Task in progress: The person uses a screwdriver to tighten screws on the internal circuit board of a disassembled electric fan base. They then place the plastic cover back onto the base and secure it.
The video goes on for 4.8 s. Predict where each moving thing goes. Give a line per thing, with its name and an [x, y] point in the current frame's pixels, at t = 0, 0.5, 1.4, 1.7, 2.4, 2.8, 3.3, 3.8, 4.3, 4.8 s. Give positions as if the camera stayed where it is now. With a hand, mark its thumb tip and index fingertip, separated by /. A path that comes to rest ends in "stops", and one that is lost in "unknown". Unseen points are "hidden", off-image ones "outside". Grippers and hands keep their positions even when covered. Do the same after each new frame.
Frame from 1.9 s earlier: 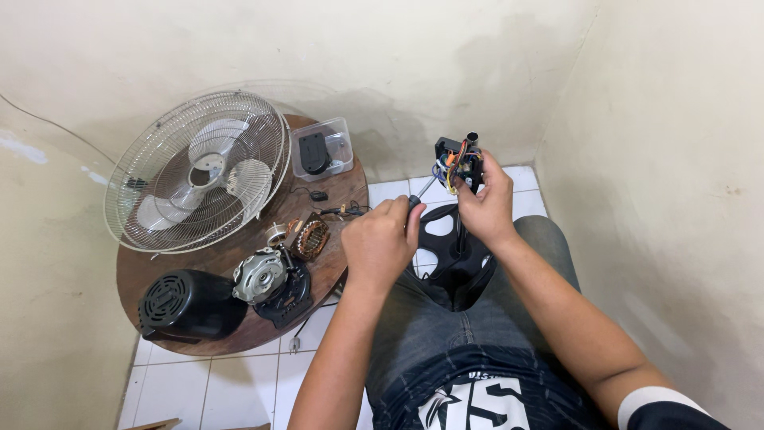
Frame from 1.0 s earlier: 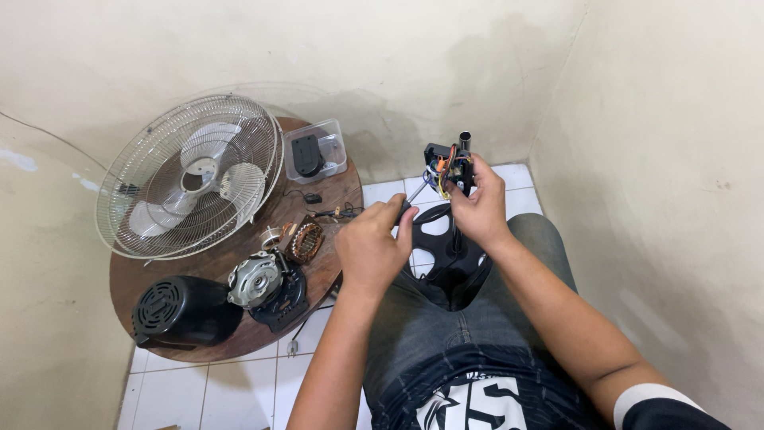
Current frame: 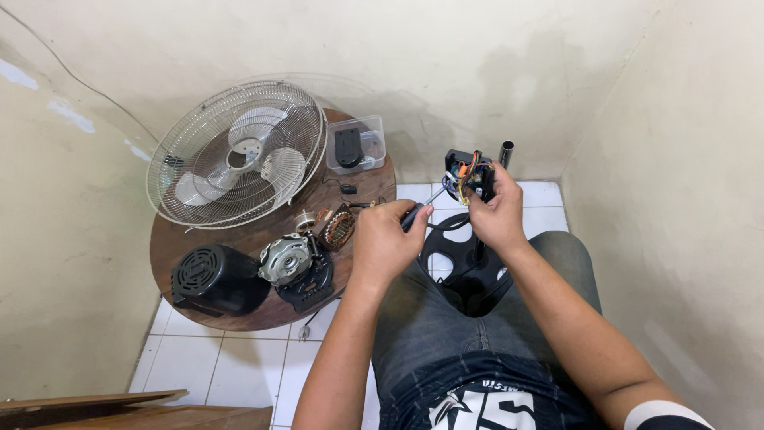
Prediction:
black-handled screwdriver: [417, 211] [421, 211] [439, 211] [450, 205] [452, 208] [452, 202] [449, 207] [452, 208] [451, 206] [451, 202]
black fan control housing with circuit board: [469, 177] [475, 175] [487, 181] [492, 178] [499, 180] [499, 172] [495, 176] [498, 176] [498, 179] [500, 172]
left hand: [430, 208]/[415, 217] [431, 212]/[421, 219] [447, 206]/[434, 218] [460, 209]/[441, 217] [454, 210]/[445, 215] [457, 205]/[451, 198] [456, 207]/[443, 209] [462, 213]/[441, 220] [458, 203]/[446, 219] [458, 202]/[440, 211]
right hand: [466, 188]/[465, 166] [469, 185]/[470, 166] [481, 191]/[483, 172] [485, 190]/[488, 170] [491, 191]/[495, 172] [492, 184]/[494, 164] [489, 188]/[490, 168] [491, 187]/[493, 167] [492, 190]/[497, 164] [495, 183]/[497, 163]

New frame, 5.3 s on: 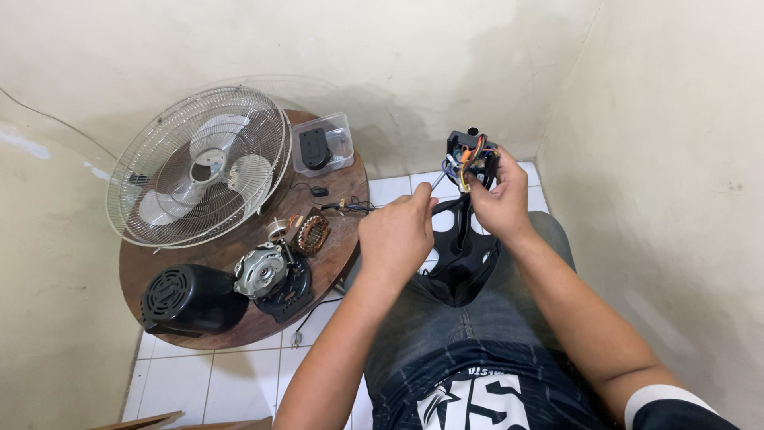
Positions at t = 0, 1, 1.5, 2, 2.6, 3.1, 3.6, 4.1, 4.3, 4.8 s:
black-handled screwdriver: [431, 188] [432, 192] [428, 203] [423, 195] [420, 189] [429, 183] [431, 180] [440, 173] [430, 179] [435, 188]
left hand: [435, 200]/[422, 200] [423, 218]/[420, 205] [429, 212]/[427, 192] [419, 201]/[425, 201] [426, 190]/[422, 190] [431, 194]/[425, 178] [433, 191]/[429, 180] [421, 198]/[429, 172] [429, 196]/[419, 194] [438, 195]/[429, 193]

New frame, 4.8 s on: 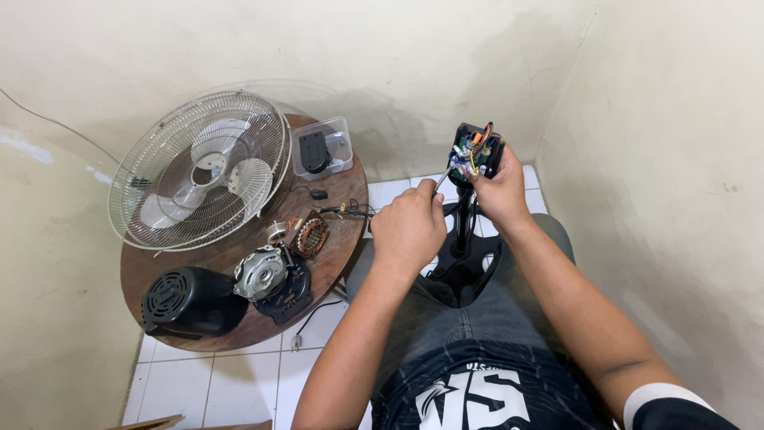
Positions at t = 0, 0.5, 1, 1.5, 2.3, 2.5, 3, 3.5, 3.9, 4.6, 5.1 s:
left hand: [439, 196]/[430, 194] [440, 196]/[431, 194] [427, 192]/[441, 204] [430, 190]/[434, 193] [436, 187]/[443, 168] [427, 195]/[437, 179] stops

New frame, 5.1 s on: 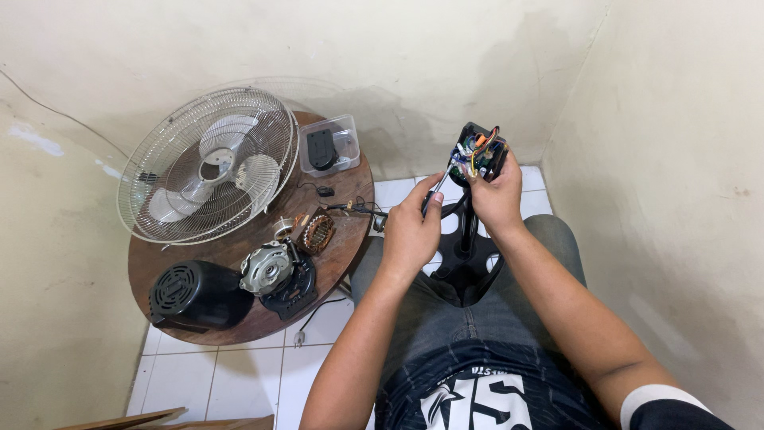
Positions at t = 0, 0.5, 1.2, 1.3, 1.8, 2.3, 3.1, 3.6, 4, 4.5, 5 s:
black-handled screwdriver: [431, 193] [434, 190] [434, 187] [434, 186] [435, 189] [438, 180] [433, 196] [458, 197] stops
left hand: [440, 194]/[440, 173] [433, 189]/[449, 194] [437, 186]/[439, 177] [434, 192]/[435, 181] [434, 203]/[432, 185] [430, 206]/[434, 169] [437, 208]/[437, 180] [462, 204]/[464, 168] [460, 207]/[461, 178] [450, 206]/[456, 188] [452, 204]/[460, 183]
right hand: [463, 163]/[474, 145] [469, 166]/[476, 144] [467, 167]/[469, 143] [465, 163]/[468, 144] [464, 164]/[467, 144] [460, 166]/[463, 148] [472, 160]/[480, 136] [468, 163]/[478, 134] [489, 154]/[468, 135] [490, 154]/[468, 133] [486, 158]/[472, 129]

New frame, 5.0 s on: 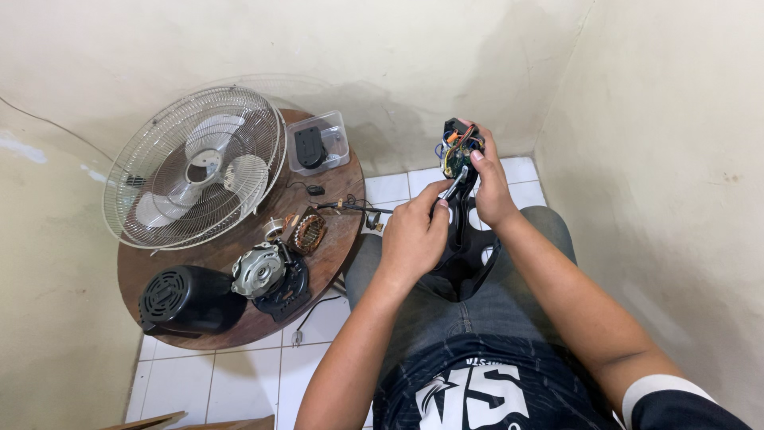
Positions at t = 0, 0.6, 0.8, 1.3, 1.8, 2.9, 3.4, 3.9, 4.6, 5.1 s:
right hand: [476, 154]/[462, 124] [467, 154]/[469, 129] [463, 152]/[457, 131] [467, 148]/[460, 129] [468, 148]/[461, 128] [464, 152]/[465, 129] stops

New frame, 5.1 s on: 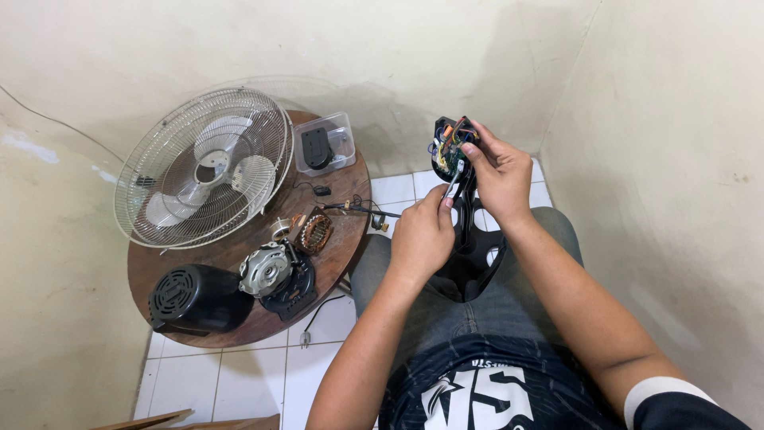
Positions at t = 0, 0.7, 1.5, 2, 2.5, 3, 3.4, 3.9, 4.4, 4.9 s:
black-handled screwdriver: [449, 195] [448, 190] [443, 198] [443, 189] [441, 194] [446, 180] [406, 205] [400, 194] [423, 190] [420, 179]
black fan control housing with circuit board: [454, 149] [452, 148] [447, 156] [445, 155] [443, 154] [441, 149] [444, 149] [436, 171] [456, 173] [465, 172]
left hand: [448, 199]/[449, 187] [441, 195]/[459, 192] [442, 203]/[442, 189] [439, 221]/[439, 185] [439, 200]/[443, 184] [440, 213]/[438, 172] [410, 208]/[404, 199] [415, 189]/[414, 179] [439, 184]/[445, 179] [436, 178]/[435, 170]
right hand: [465, 146]/[470, 121] [462, 148]/[468, 123] [455, 155]/[460, 132] [457, 152]/[460, 129] [456, 153]/[459, 128] [452, 148]/[456, 124] [463, 138]/[463, 119] [453, 149]/[446, 139] [470, 155]/[455, 151] [481, 156]/[465, 151]

